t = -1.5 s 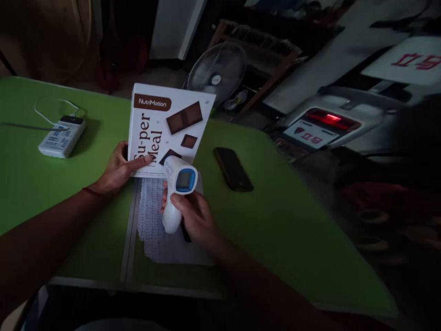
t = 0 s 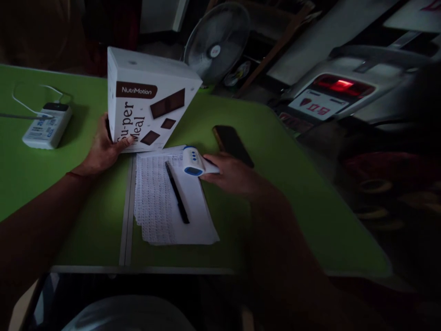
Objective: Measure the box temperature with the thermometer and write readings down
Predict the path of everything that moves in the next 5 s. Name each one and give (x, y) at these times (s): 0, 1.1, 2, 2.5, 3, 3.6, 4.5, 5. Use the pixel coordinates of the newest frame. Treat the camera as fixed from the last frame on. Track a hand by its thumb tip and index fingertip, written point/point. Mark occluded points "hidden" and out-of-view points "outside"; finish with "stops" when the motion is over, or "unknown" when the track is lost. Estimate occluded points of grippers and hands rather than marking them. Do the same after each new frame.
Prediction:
white and blue infrared thermometer: (197, 164) (206, 166) stops
black pen: (177, 192) (224, 171) (201, 174) stops
left hand: (136, 140)/(123, 120) (149, 162)/(139, 162) (143, 165)/(142, 163) (146, 170)/(141, 165) stops
right hand: (201, 176)/(196, 165) (199, 149)/(183, 154) (170, 173)/(171, 171) (171, 171)/(172, 174) stops

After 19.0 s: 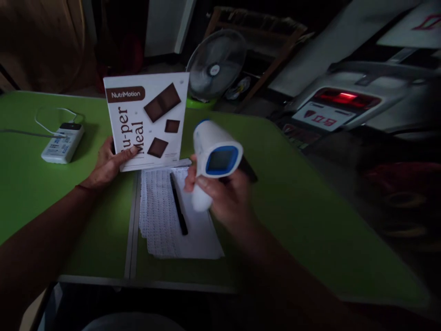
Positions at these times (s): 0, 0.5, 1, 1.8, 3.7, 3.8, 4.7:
white NutriMotion Super Meal box: (147, 121) (160, 133) (160, 133) (161, 133) (152, 127) stops
white and blue infrared thermometer: (212, 163) (172, 186) (169, 187) (169, 188) (203, 174) stops
black pen: (178, 203) hidden hidden hidden (205, 185) (202, 183) (204, 181)
left hand: (138, 149)/(131, 138) (149, 161)/(147, 148) (149, 161)/(145, 152) (149, 161)/(145, 152) unknown
right hand: (189, 175)/(192, 176) (158, 189)/(160, 194) (156, 191)/(155, 194) (156, 191)/(155, 194) (178, 169)/(167, 176) (175, 172)/(168, 178) (174, 179)/(174, 183)

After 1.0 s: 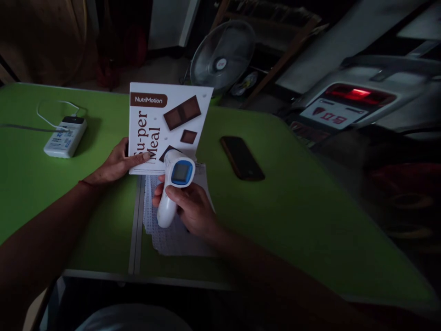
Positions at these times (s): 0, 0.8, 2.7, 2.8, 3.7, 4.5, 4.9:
white NutriMotion Super Meal box: (167, 127) (168, 127) (159, 121) stops
white and blue infrared thermometer: (174, 184) (174, 184) (210, 171) stops
right hand: (162, 187)/(160, 190) (162, 188)/(160, 190) (184, 165)/(172, 173) (181, 168)/(173, 174) (179, 176)/(179, 180) stops

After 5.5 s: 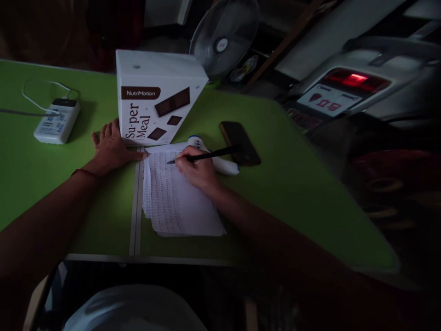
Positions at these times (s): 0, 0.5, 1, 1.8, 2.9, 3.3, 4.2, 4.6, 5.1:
black pen: (205, 155) (206, 164) (206, 164) (207, 165) stops
right hand: (175, 159)/(180, 163) (177, 164)/(177, 167) stops

